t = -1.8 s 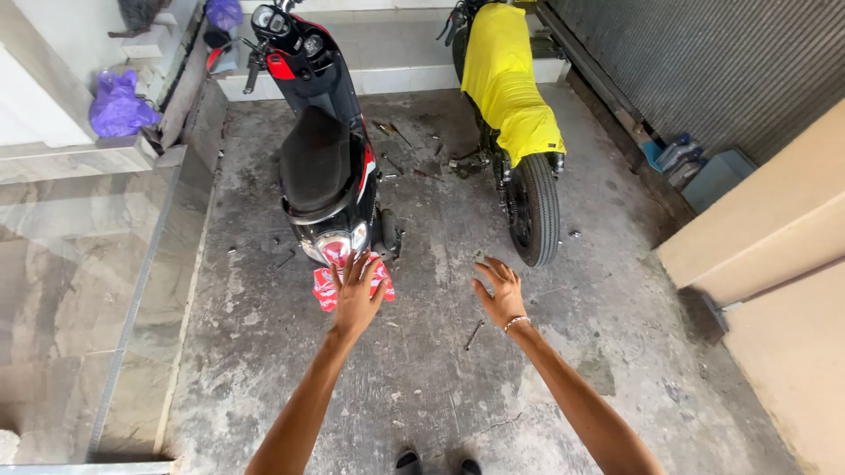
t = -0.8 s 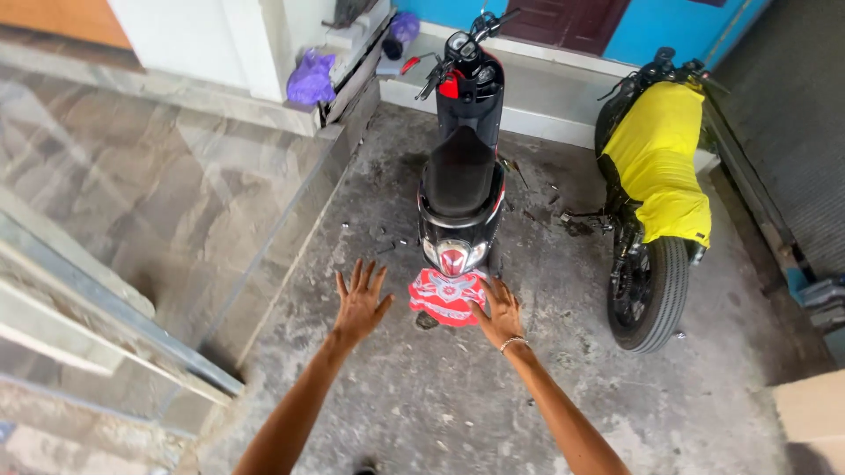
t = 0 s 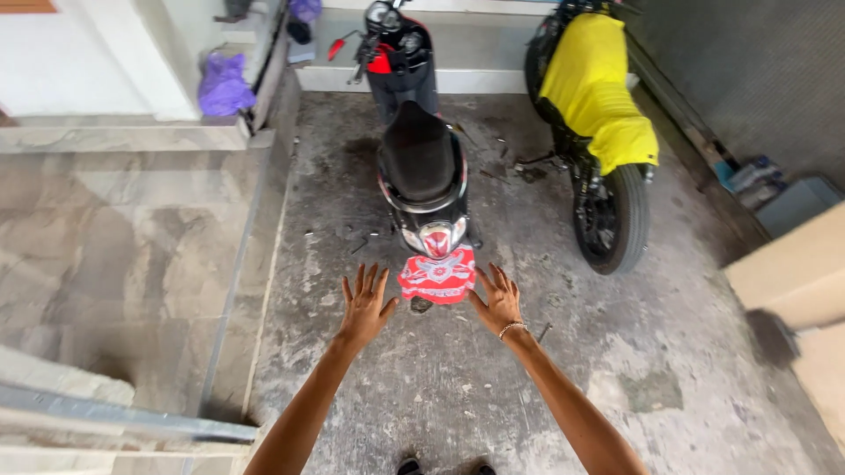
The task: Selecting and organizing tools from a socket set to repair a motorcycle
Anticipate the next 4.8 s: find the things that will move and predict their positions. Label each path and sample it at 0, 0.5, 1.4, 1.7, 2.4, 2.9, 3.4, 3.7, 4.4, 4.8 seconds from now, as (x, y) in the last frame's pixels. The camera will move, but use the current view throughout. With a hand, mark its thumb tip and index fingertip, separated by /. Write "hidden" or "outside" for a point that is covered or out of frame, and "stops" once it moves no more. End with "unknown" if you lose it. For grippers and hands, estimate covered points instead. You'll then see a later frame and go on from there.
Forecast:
left hand: (397, 299)/(386, 268) (464, 311)/(460, 277) (565, 339)/(562, 303) (592, 349)/(590, 313) (688, 308)/(685, 278) (739, 272)/(736, 245) (783, 254)/(769, 230) (813, 247)/(800, 223) (822, 177)/(812, 158) (813, 137)/(803, 119)
right hand: (468, 293)/(477, 267) (528, 315)/(544, 293) (655, 372)/(677, 352) (675, 387)/(698, 368) (737, 341)/(752, 321) (800, 295)/(815, 277) outside outside outside outside

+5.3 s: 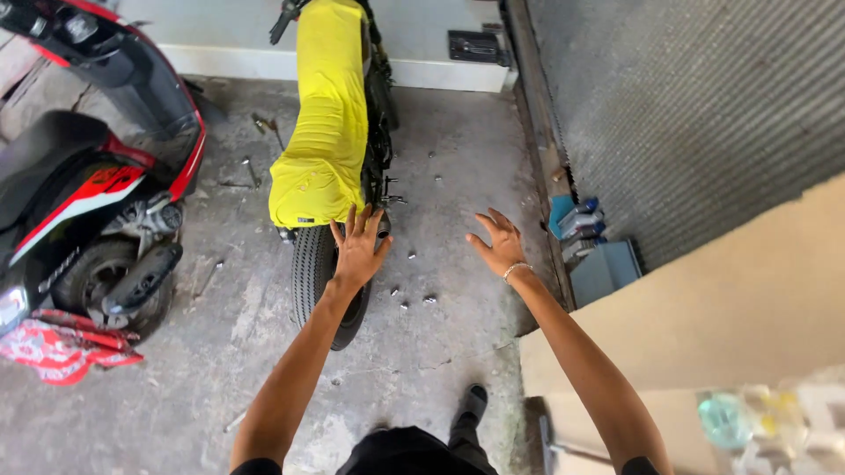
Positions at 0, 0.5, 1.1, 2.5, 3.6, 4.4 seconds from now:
chrome socket: (412, 255) (412, 255) (412, 255) (412, 255) (408, 254) (425, 214)
left hand: (390, 239)/(379, 209) (412, 220)/(398, 191) (414, 190)/(403, 167) (404, 248)/(400, 237) (406, 251)/(407, 247) (425, 211)/(421, 202)
right hand: (468, 237)/(477, 214) (479, 207)/(482, 188) (464, 179)/(465, 165) (416, 238)/(414, 232) (413, 250)/(410, 244) (432, 207)/(428, 200)

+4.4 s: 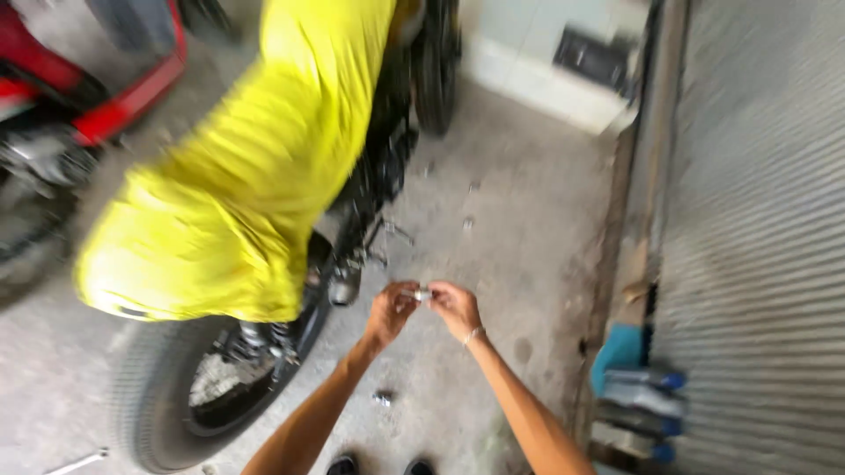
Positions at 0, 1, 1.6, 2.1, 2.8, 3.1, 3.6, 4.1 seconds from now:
chrome socket: (422, 294) (580, 415) (681, 359) (699, 342) outside outside outside outside
left hand: (416, 303)/(416, 286) (532, 404)/(533, 342) (604, 354)/(613, 290) (622, 324)/(618, 297) (844, 195)/(836, 174) outside outside outside
right hand: (428, 303)/(429, 288) (579, 363)/(560, 335) (610, 348)/(637, 293) (642, 358)/(698, 313) outside outside outside outside

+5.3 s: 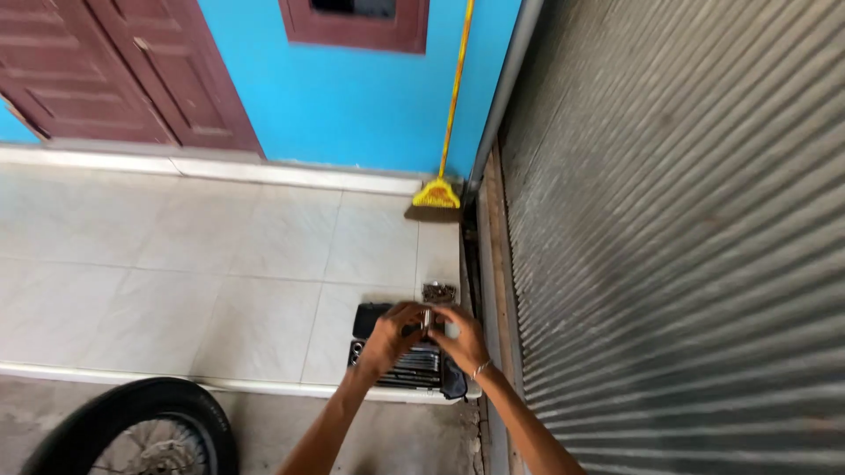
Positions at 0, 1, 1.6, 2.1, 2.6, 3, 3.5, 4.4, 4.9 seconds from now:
chrome socket: (428, 319) (433, 361) (433, 373) (436, 373) (437, 380) stops
grey and yellow cloth: (453, 380) (453, 380) (464, 398) (452, 368) stops
left hand: (424, 332)/(429, 307) (430, 371)/(431, 355) (428, 384)/(431, 366) (435, 386)/(439, 369) (436, 391)/(437, 372) (435, 388)/(435, 369) (438, 387)/(440, 370) (431, 385)/(430, 369) (438, 391)/(435, 374)
right hand: (428, 334)/(431, 306) (449, 368)/(453, 354) (464, 405)/(462, 383) (449, 383)/(450, 368) (453, 383)/(451, 372) (447, 387)/(447, 375) (448, 382)/(448, 370) (441, 386)/(442, 375) (447, 389)/(448, 368)

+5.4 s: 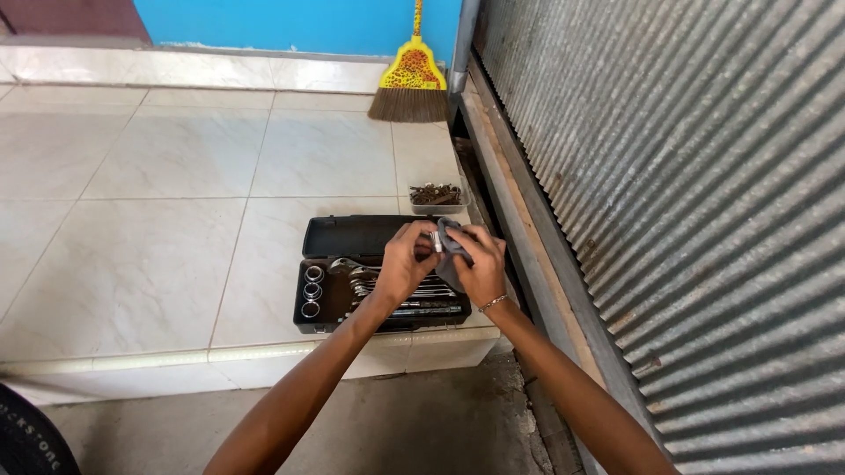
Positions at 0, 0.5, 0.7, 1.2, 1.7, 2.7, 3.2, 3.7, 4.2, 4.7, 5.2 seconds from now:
chrome socket: (436, 241) (432, 248) (423, 241) (434, 247) (467, 264) (465, 259) (466, 262) (468, 253) (461, 248) (464, 244) (469, 260)
grey and yellow cloth: (450, 251) (446, 247) (439, 257) (452, 263) (483, 276) (499, 274) (499, 257) (483, 268) (474, 274) (474, 274) (483, 273)
left hand: (440, 256)/(437, 229) (436, 262)/(431, 238) (432, 255)/(424, 230) (443, 259)/(441, 237) (473, 277)/(473, 253) (468, 270)/(469, 252) (467, 274)/(471, 251) (470, 264)/(468, 246) (462, 255)/(458, 243) (462, 249)/(460, 244) (471, 270)/(471, 255)
right hand: (456, 255)/(451, 230) (451, 259)/(442, 235) (443, 268)/(432, 250) (461, 277)/(449, 255) (489, 285)/(481, 262) (506, 277)/(496, 258) (502, 275)/(493, 250) (488, 265)/(486, 236) (480, 285)/(475, 259) (478, 289)/(471, 270) (485, 263)/(483, 241)

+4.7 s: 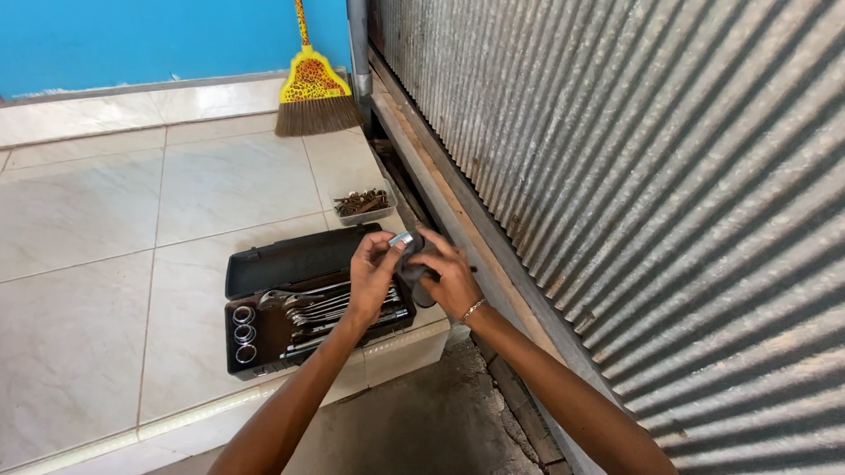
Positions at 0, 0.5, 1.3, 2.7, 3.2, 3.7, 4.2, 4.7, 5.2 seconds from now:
chrome socket: (401, 240) (409, 255) (400, 254) (389, 262) (384, 269) (378, 268) (366, 272) (299, 308) (269, 344)
grey and yellow cloth: (417, 268) (425, 266) (414, 265) (429, 285) (449, 289) (445, 314) (457, 335) stops
left hand: (400, 245)/(398, 241) (413, 264)/(410, 250) (404, 263)/(399, 242) (391, 270)/(385, 263) (387, 274)/(379, 261) (381, 276)/(373, 260) (368, 277)/(363, 260) (295, 312)/(292, 301) (271, 357)/(264, 338)
right hand: (424, 282)/(413, 265) (426, 255)/(419, 234) (413, 260)/(409, 239) (424, 269)/(416, 253) (447, 276)/(442, 258) (433, 302)/(424, 275) (373, 279)/(371, 263) (306, 315)/(297, 296) (278, 348)/(273, 339)

